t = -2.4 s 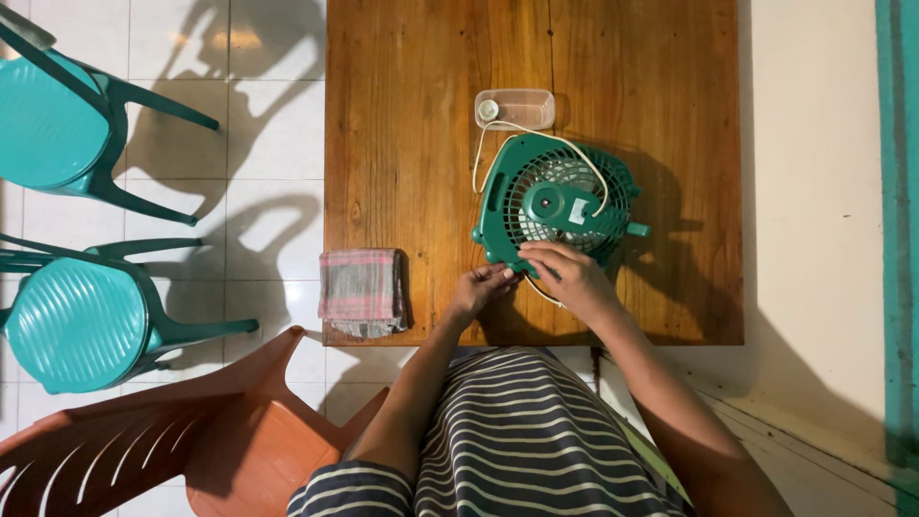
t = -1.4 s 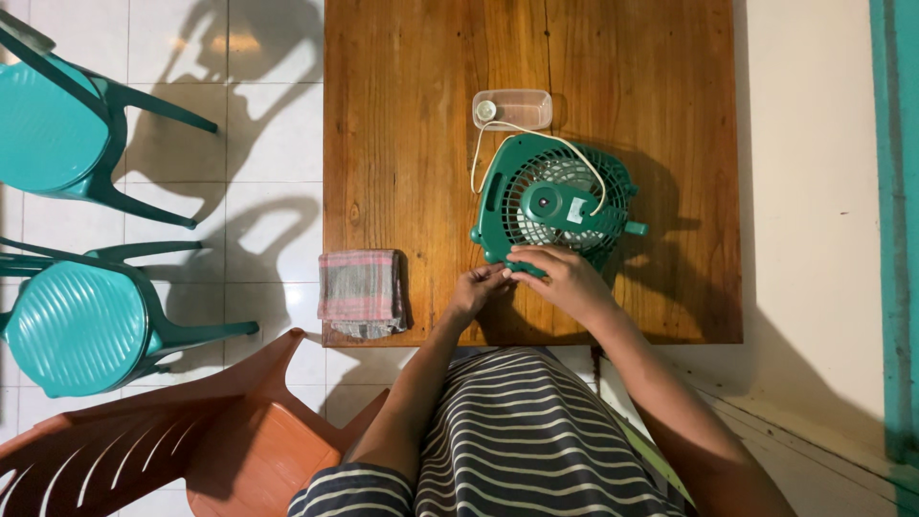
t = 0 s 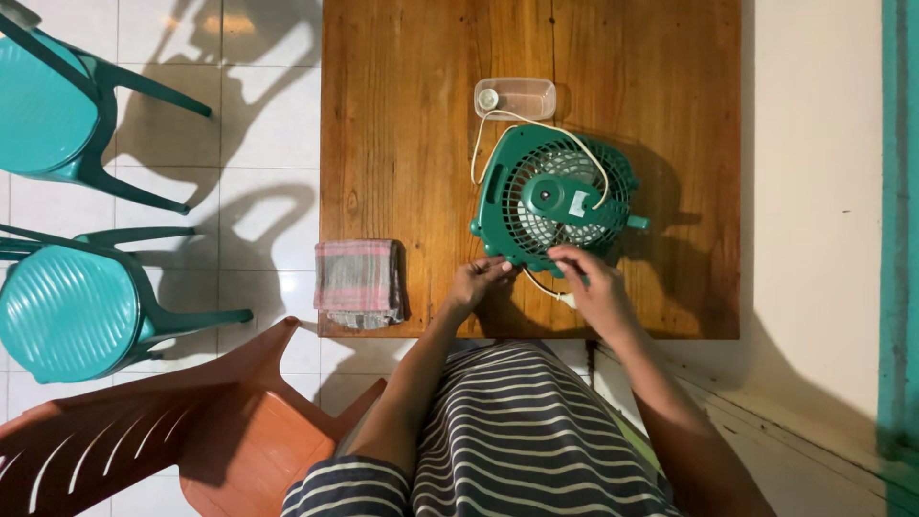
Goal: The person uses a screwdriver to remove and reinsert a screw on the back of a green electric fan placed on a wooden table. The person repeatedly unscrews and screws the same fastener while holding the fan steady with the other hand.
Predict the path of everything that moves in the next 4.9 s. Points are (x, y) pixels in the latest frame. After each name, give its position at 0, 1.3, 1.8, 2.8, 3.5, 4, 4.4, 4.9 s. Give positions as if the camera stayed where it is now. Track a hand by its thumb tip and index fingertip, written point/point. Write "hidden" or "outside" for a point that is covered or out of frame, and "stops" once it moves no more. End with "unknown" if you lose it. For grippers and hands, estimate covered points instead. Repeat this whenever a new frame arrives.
screwdriver: (549, 264) (531, 266) (532, 265) (535, 262) (539, 254) (539, 249) (535, 253) (533, 254)
left hand: (506, 265)/(511, 262) (505, 267)/(510, 263) (503, 266)/(509, 262) (529, 266)/(525, 243) (469, 288)/(475, 291) stops
right hand: (559, 267)/(556, 254) (535, 273)/(540, 260) (519, 271)/(507, 262) (528, 268)/(530, 252) (538, 259)/(530, 243) (536, 264)/(525, 240) (528, 261)/(526, 243) (528, 260)/(524, 244)

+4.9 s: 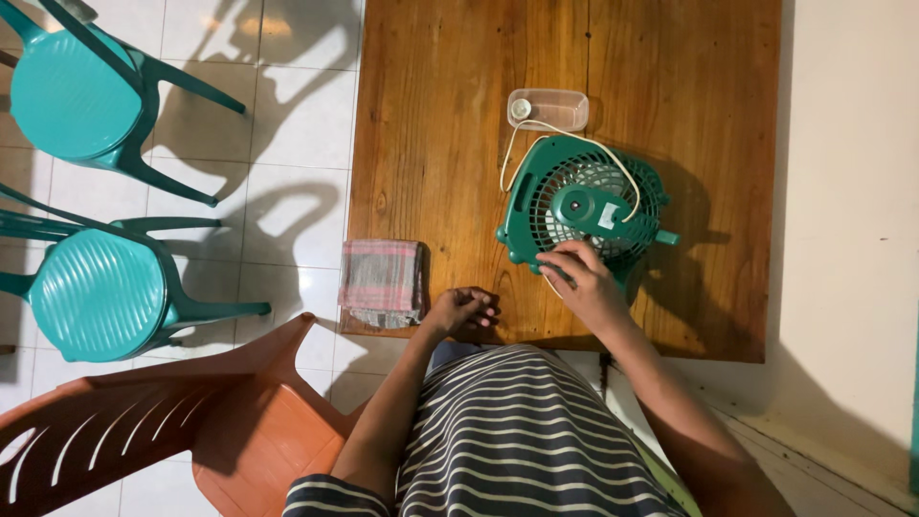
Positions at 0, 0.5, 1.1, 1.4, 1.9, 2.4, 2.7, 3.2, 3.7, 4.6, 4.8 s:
screwdriver: (550, 264) (553, 267) (564, 258) (559, 263) (549, 269) (552, 265) (552, 267) (576, 290) (566, 287) (553, 278) (544, 277)
left hand: (483, 297)/(489, 300) (484, 297)/(490, 300) (485, 300)/(490, 304) (484, 299)/(489, 303) (483, 298)/(489, 302) (483, 299)/(488, 302) (484, 299)/(488, 302) (516, 283)/(520, 280) (526, 274)/(531, 270) stops
right hand: (545, 270)/(541, 254) (547, 274)/(549, 260) (557, 267)/(557, 244) (558, 269)/(549, 251) (546, 278)/(542, 259) (546, 273)/(546, 255) (550, 276)/(547, 259) (574, 297)/(584, 288) (567, 296)/(577, 286) (552, 287)/(560, 274) (547, 286)/(546, 268)

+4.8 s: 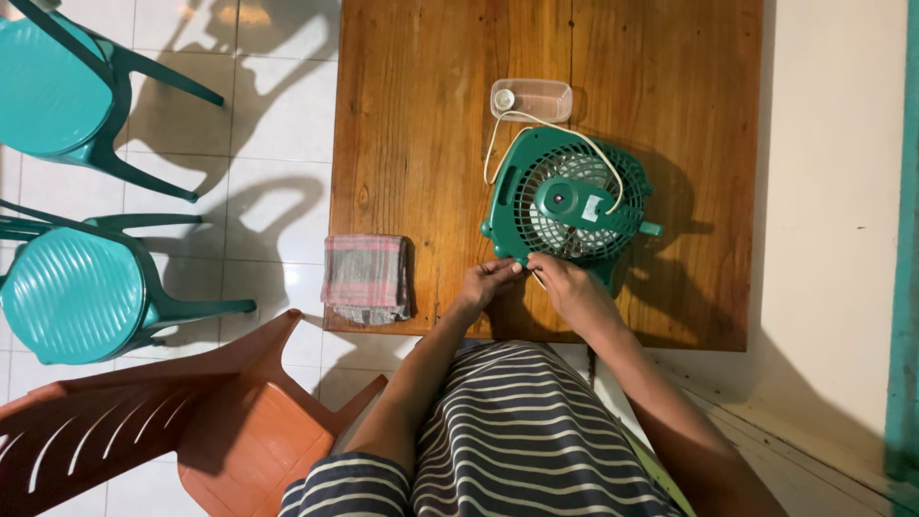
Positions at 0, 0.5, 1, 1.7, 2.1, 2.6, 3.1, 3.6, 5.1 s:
screwdriver: (534, 267) (537, 262) (549, 266) (554, 271) (537, 269) (529, 263) (536, 252) stops
left hand: (515, 266)/(518, 262) (515, 266)/(518, 264) (516, 266)/(520, 263) (514, 267)/(517, 264) (516, 267)/(519, 263) (516, 273)/(519, 266) (534, 262)/(537, 216) (534, 268)/(528, 238) (474, 288)/(443, 243)
right hand: (538, 275)/(536, 257) (537, 266)/(535, 250) (555, 279)/(553, 256) (557, 282)/(559, 266) (546, 286)/(538, 270) (525, 271)/(523, 253) (545, 261)/(531, 250) (531, 274)/(524, 248) (531, 268)/(525, 248)

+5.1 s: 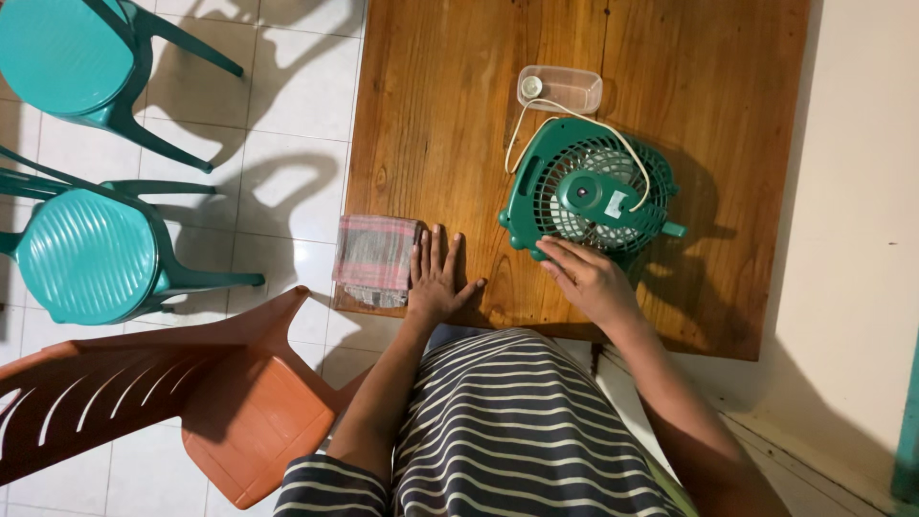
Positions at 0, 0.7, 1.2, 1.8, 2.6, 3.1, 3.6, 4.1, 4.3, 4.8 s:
right hand: (543, 266)/(539, 245) (554, 262)/(551, 239) (550, 264)/(550, 244) (561, 273)/(552, 254) (562, 259)/(561, 244) (557, 258)/(553, 245) (555, 263)/(551, 247) (542, 264)/(540, 244) (552, 258)/(545, 244) (554, 255)/(547, 238)

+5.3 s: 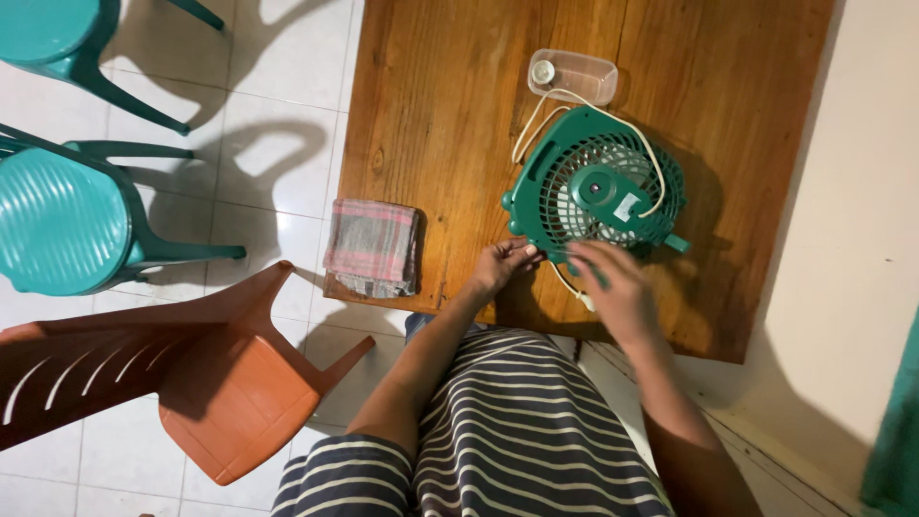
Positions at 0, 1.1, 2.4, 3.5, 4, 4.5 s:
green electric fan: (593, 190) (615, 209) (603, 176) (637, 119) (622, 128) (575, 157)
screwdriver: (573, 256) (641, 284) (716, 275) (899, 181) (880, 199) (688, 233)
left hand: (531, 249)/(537, 244) (521, 260)/(523, 262) (515, 217)/(516, 221) (555, 286)/(559, 256) (549, 293)/(549, 263) (507, 240)/(494, 187)
right hand: (575, 264)/(578, 248) (613, 281)/(622, 282) (665, 266)/(687, 278) (843, 164)/(828, 211) (822, 186)/(817, 219) (647, 233)/(659, 239)

